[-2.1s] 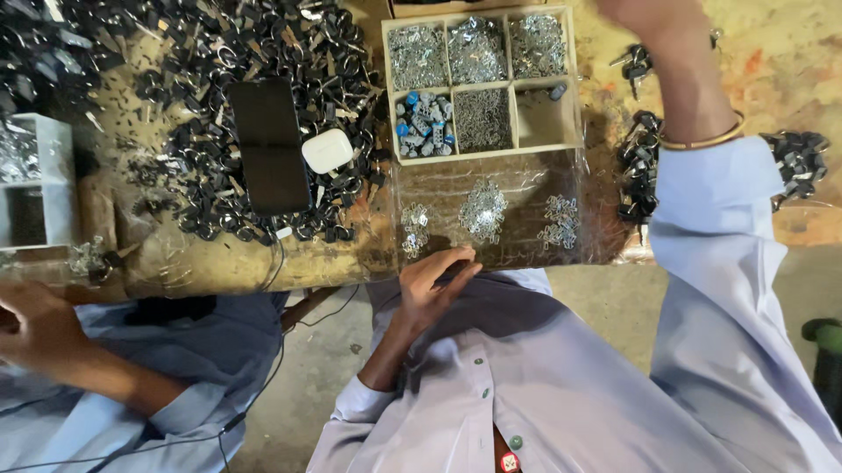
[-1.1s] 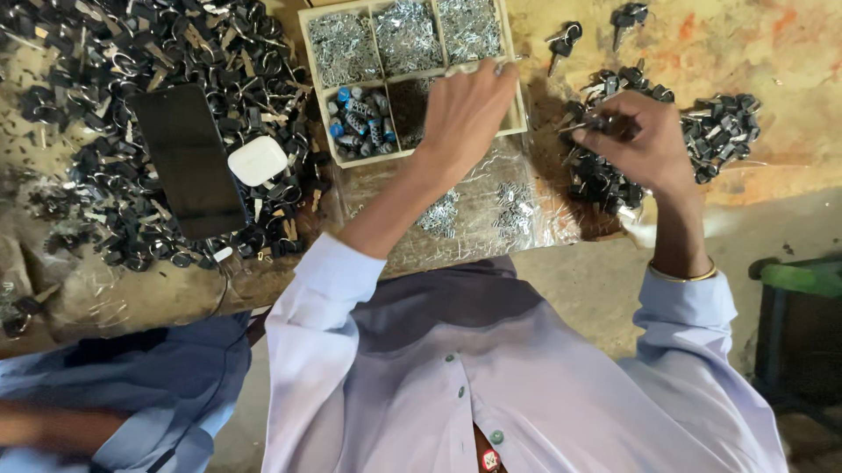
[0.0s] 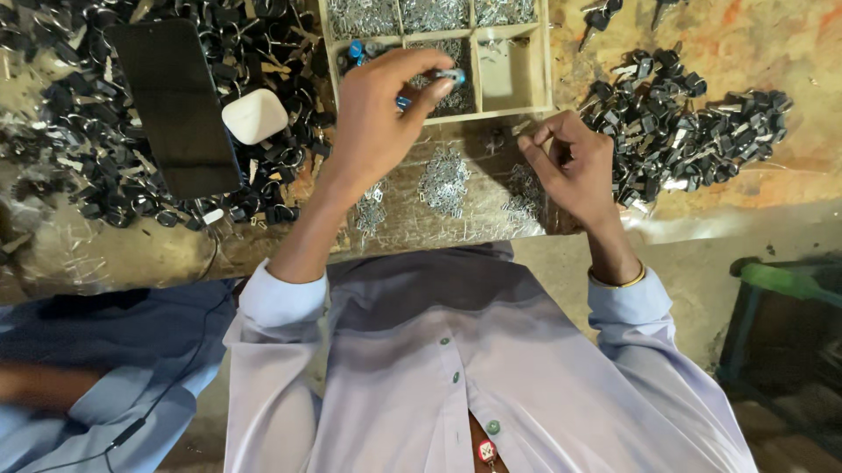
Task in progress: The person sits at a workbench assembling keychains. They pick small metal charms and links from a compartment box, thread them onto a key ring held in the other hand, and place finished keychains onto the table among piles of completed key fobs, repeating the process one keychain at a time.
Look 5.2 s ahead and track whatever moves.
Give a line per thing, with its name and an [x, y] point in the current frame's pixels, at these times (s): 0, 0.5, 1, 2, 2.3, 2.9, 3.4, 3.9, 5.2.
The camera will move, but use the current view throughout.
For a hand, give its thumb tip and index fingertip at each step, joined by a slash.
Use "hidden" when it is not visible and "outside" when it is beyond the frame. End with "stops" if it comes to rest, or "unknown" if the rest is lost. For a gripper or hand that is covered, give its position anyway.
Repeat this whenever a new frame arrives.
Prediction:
metal lock cylinder with blue cap: [441, 76] [422, 69] [419, 70] [420, 69] [419, 69] [423, 70] [420, 68] [420, 77] [425, 71]
bunch of black-headed keys: [539, 137] [505, 144] [524, 154] [502, 137] [492, 137] stops
left hand: [450, 82]/[452, 59] [425, 81]/[422, 59] [422, 80]/[420, 57] [420, 80]/[420, 59] [420, 80]/[418, 52] [420, 89]/[416, 60] [419, 85]/[413, 59] [420, 90]/[410, 65] [421, 88]/[412, 68]
right hand: [527, 139]/[544, 140] [488, 159]/[496, 141] [521, 150]/[533, 142] [504, 134]/[510, 119] [463, 90]/[467, 75] [457, 67]/[459, 56] [457, 69]/[453, 59] [440, 69]/[433, 65] [449, 78]/[449, 62]

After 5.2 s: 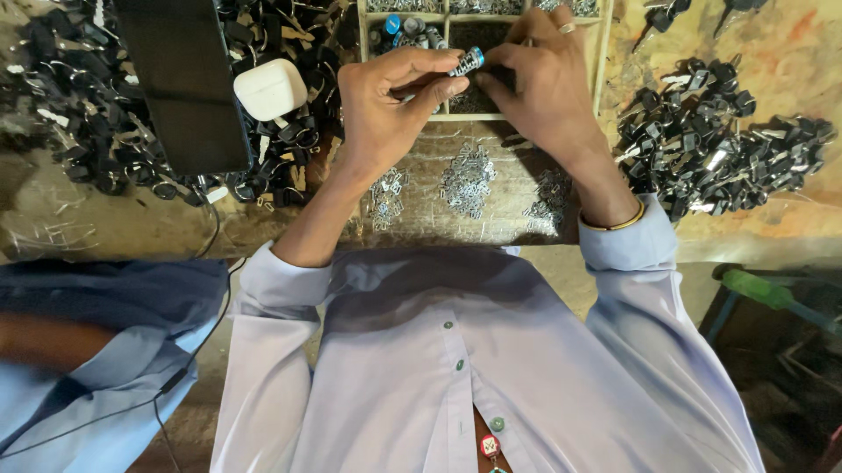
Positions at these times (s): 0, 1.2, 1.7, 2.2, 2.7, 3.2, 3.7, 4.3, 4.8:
metal lock cylinder with blue cap: [466, 63] [459, 74] [461, 76] [465, 75] [464, 76] [463, 80] [470, 77] stops
right hand: [487, 70]/[490, 54] [469, 76]/[469, 65] [474, 75]/[477, 63] [483, 62]/[478, 60] [476, 67]/[470, 60] [477, 77]/[475, 67] [483, 65]/[489, 61] [481, 70]/[485, 58] [488, 66]/[484, 59]

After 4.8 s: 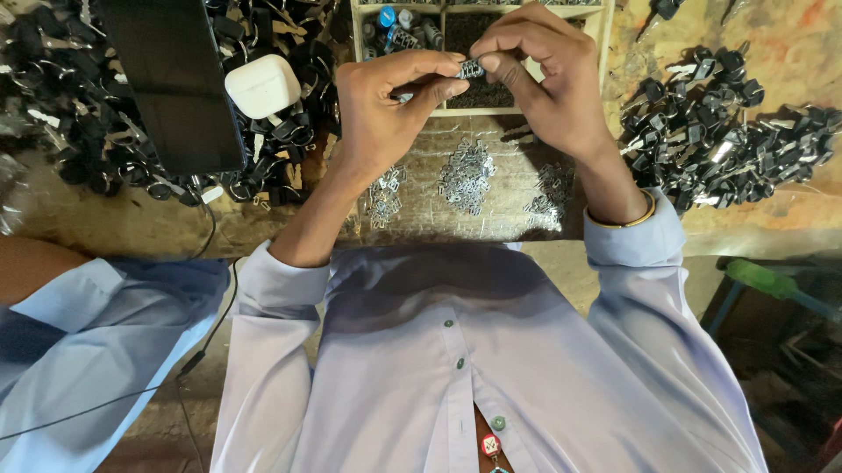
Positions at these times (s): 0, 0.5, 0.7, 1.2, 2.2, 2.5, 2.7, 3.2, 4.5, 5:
metal lock cylinder with blue cap: [468, 68] [470, 66] [467, 67] [466, 63] [430, 242] [433, 240] [436, 238] [439, 235] stops
left hand: [459, 82]/[455, 62] [457, 80]/[453, 61] [459, 80]/[454, 63] [455, 75]/[449, 58] [424, 251]/[416, 233] [430, 253]/[424, 238] [433, 249]/[426, 234] [435, 246]/[428, 231] stops
right hand: [486, 59]/[483, 53] [487, 60]/[481, 50] [485, 63]/[477, 51] [545, 46]/[552, 34] [476, 253]/[490, 219] [475, 255]/[484, 230] [480, 247]/[483, 237] [480, 247]/[486, 237] [491, 257]/[488, 248] [458, 241]/[469, 227]

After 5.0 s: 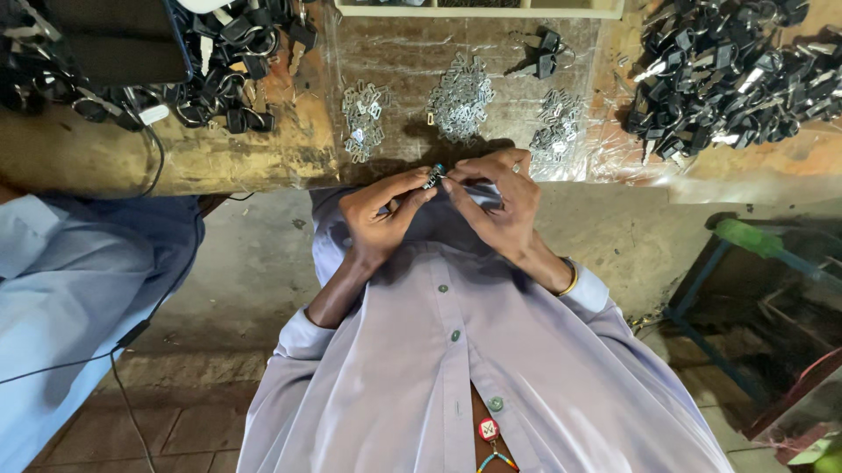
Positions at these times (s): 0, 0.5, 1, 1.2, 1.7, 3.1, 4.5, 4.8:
metal lock cylinder with blue cap: [433, 176] [429, 177] [428, 175] [429, 175] [432, 172] [399, 170] [404, 176] [420, 172]
left hand: [428, 190]/[420, 174] [424, 189]/[416, 176] [422, 189]/[416, 172] [424, 188]/[417, 172] [423, 188]/[419, 175] [392, 186]/[384, 172] [398, 189]/[389, 176] [413, 188]/[406, 172]
right hand: [450, 184]/[462, 169] [467, 187]/[483, 164] [453, 188]/[458, 178] [444, 190]/[448, 181] [436, 186]/[446, 180] [409, 185]/[413, 174] [443, 190]/[444, 177] [441, 188]/[442, 179]

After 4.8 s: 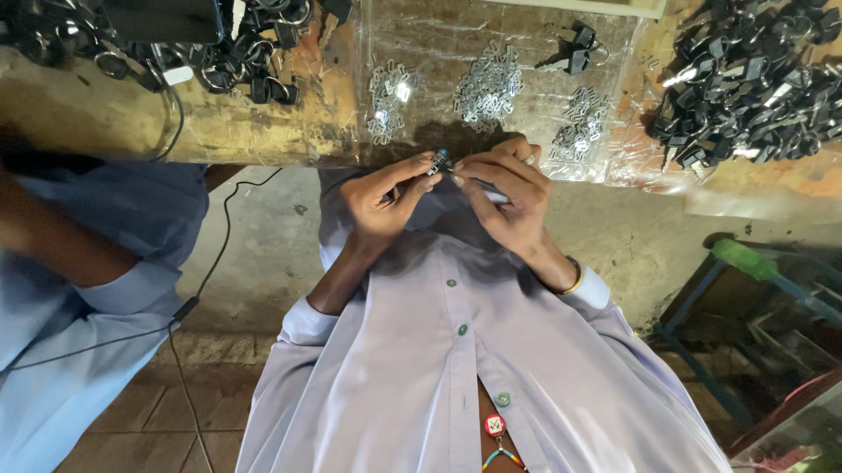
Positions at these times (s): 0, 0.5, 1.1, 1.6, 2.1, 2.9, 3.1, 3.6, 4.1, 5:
metal lock cylinder with blue cap: [438, 162] [444, 163] [445, 167] [444, 165] [444, 164] [454, 169] [453, 170] [451, 160] [454, 157] [452, 177]
bunch of black-headed keys: [575, 49] [575, 49] [575, 49] [575, 49] [575, 49] [575, 49] [575, 49] [575, 49] [575, 49] [581, 164]
left hand: [429, 176]/[424, 160] [432, 177]/[432, 165] [437, 178]/[433, 164] [436, 177]/[431, 161] [438, 179]/[431, 161] [440, 181]/[443, 170] [444, 181]/[441, 165] [439, 173]/[441, 156] [441, 173]/[447, 160] [448, 179]/[446, 163]
right hand: [459, 179]/[461, 169] [450, 184]/[455, 174] [519, 161]/[557, 128] [497, 189]/[504, 182] [498, 188]/[502, 177] [455, 189]/[469, 173] [499, 163]/[526, 128] [475, 194]/[476, 185] [457, 176]/[467, 160] [565, 138]/[579, 125]

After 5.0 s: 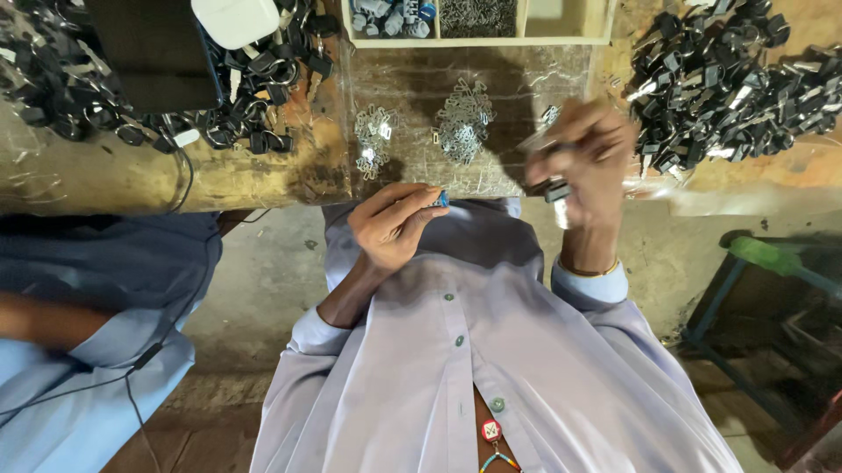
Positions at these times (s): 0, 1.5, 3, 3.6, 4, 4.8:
bunch of black-headed keys: hidden outside [554, 75] [545, 78] [538, 81] [538, 81]
metal lock cylinder with blue cap: hidden hidden [405, 4] outside outside outside
left hand: [437, 202]/[432, 187] [448, 213]/[440, 195] [406, 20]/outside [448, 1]/outside [445, 2]/outside [447, 9]/outside
right hand: [536, 155]/[547, 142] outside [542, 92]/[554, 72] [467, 19]/[477, 3] outside outside

